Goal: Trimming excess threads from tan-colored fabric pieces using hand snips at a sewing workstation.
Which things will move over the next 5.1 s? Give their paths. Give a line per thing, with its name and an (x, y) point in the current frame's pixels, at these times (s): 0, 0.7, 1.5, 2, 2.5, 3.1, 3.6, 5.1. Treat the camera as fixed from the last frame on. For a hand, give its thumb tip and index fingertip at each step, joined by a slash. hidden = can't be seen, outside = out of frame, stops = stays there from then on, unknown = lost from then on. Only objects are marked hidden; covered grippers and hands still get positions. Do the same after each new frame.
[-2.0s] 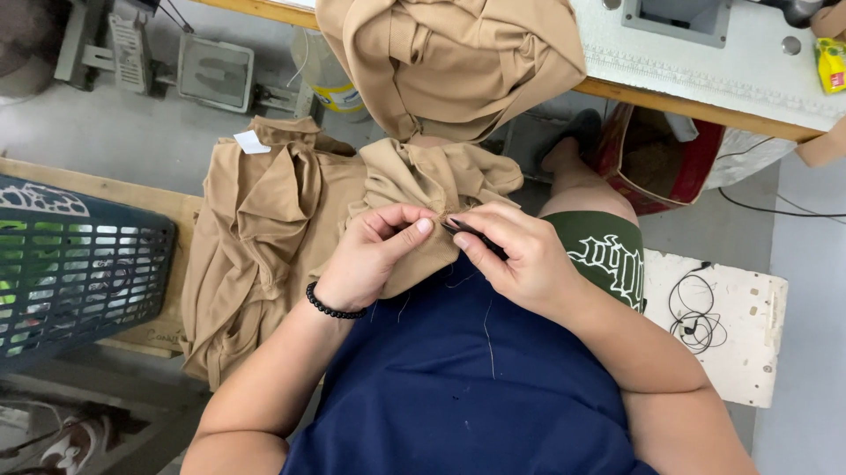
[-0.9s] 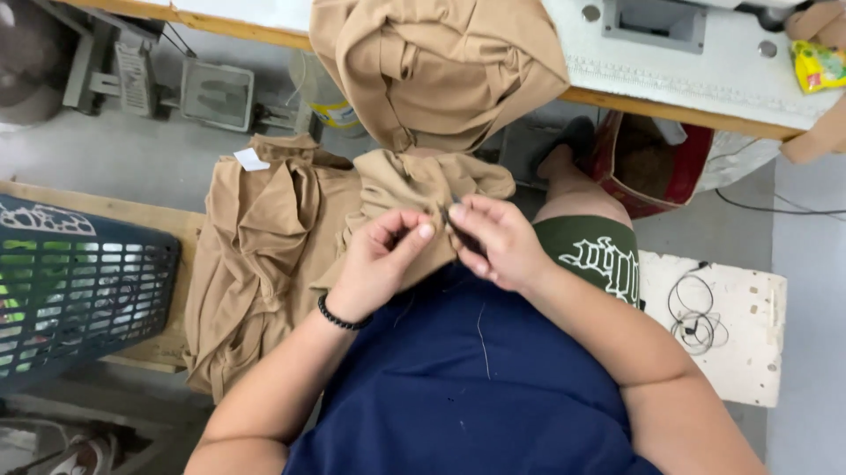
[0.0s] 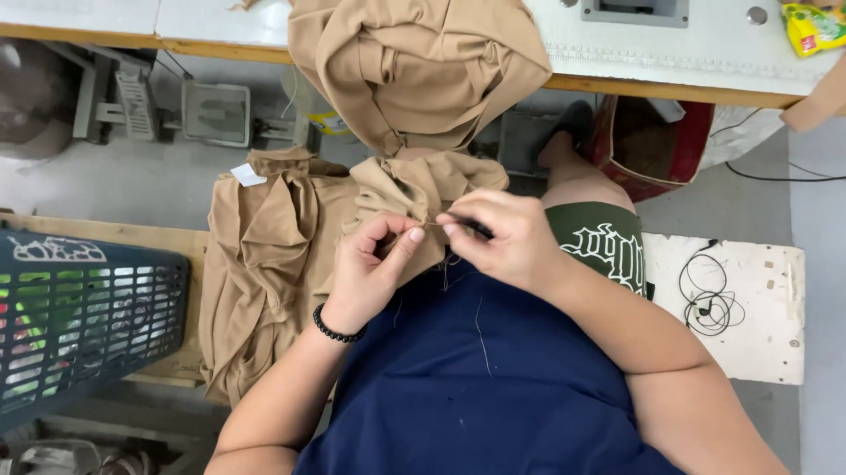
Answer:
black thread snips: (473, 227) (463, 229) (442, 251) (463, 242) (441, 240) (442, 237) (438, 240) (534, 148)
light tan fabric garment: (420, 202) (421, 199) (411, 214) (411, 225) (414, 216) (406, 219) (404, 225) (416, 212)
left hand: (418, 230)/(420, 230) (420, 231)/(420, 230) (422, 274)/(427, 279) (431, 297)/(412, 292) (426, 269)/(433, 269) (421, 288)/(411, 289) (417, 293)/(404, 297) (380, 257)/(378, 252)
right hand: (446, 220)/(445, 220) (444, 219)/(441, 216) (433, 266)/(435, 277) (465, 266)/(459, 273) (422, 253)/(427, 256) (427, 258)/(430, 261) (426, 258)/(425, 264) (517, 138)/(509, 170)

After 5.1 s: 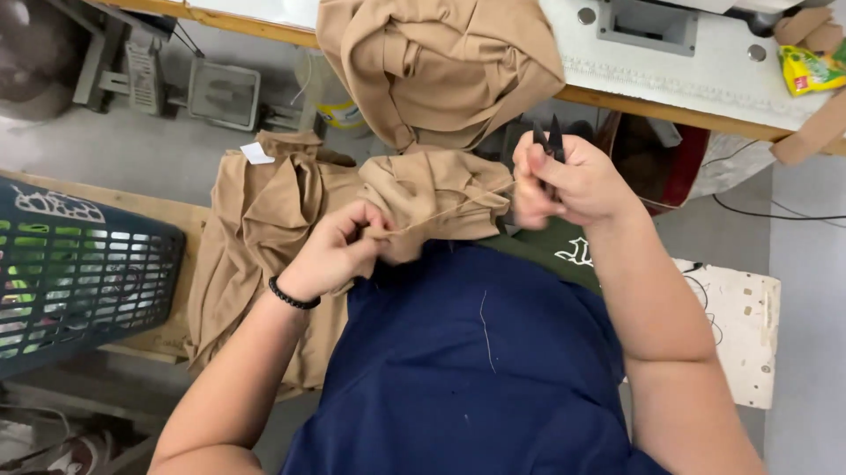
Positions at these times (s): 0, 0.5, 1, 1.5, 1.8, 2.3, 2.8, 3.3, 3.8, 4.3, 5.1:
black thread snips: (550, 148) (439, 196) (447, 188) (427, 228) (427, 234) (432, 235) (434, 235) (450, 201) (455, 182) (445, 208) (468, 184)
light tan fabric garment: (428, 201) (401, 200) (404, 204) (405, 201) (407, 201) (410, 200) (410, 199) (405, 198) (407, 205) (412, 200) (399, 200)
left hand: (389, 241)/(388, 235) (383, 227)/(383, 213) (388, 224)/(396, 222) (392, 223)/(401, 216) (391, 224)/(398, 217) (394, 225)/(401, 219) (397, 226)/(403, 219) (400, 227)/(405, 219) (409, 240)/(400, 222) (388, 219)/(377, 211) (349, 233)/(355, 223)
right hand: (535, 137)/(524, 167) (407, 211)/(430, 202) (405, 217)/(432, 208) (407, 226)/(399, 218) (411, 232)/(399, 217) (417, 234)/(404, 221) (418, 233)/(404, 220) (425, 208)/(425, 200) (433, 177)/(428, 188) (411, 239)/(423, 220) (422, 190)/(450, 194)

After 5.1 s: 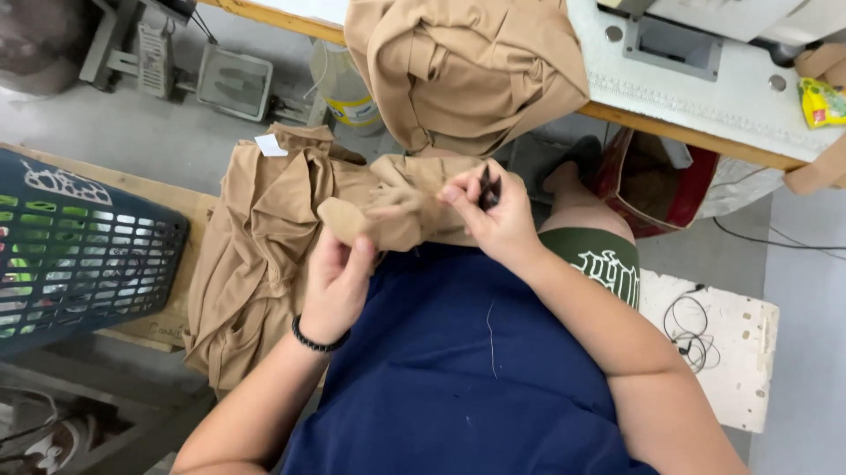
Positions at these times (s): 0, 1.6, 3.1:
black thread snips: (488, 190) hidden (833, 122)
light tan fabric garment: (416, 202) (411, 224) (437, 216)
long tan thread: hidden (540, 174) (641, 148)
left hand: (365, 233)/(371, 222) (418, 147)/(417, 150) (419, 205)/(422, 208)
right hand: (441, 193)/(468, 199) outside/(839, 77) (766, 127)/(786, 109)

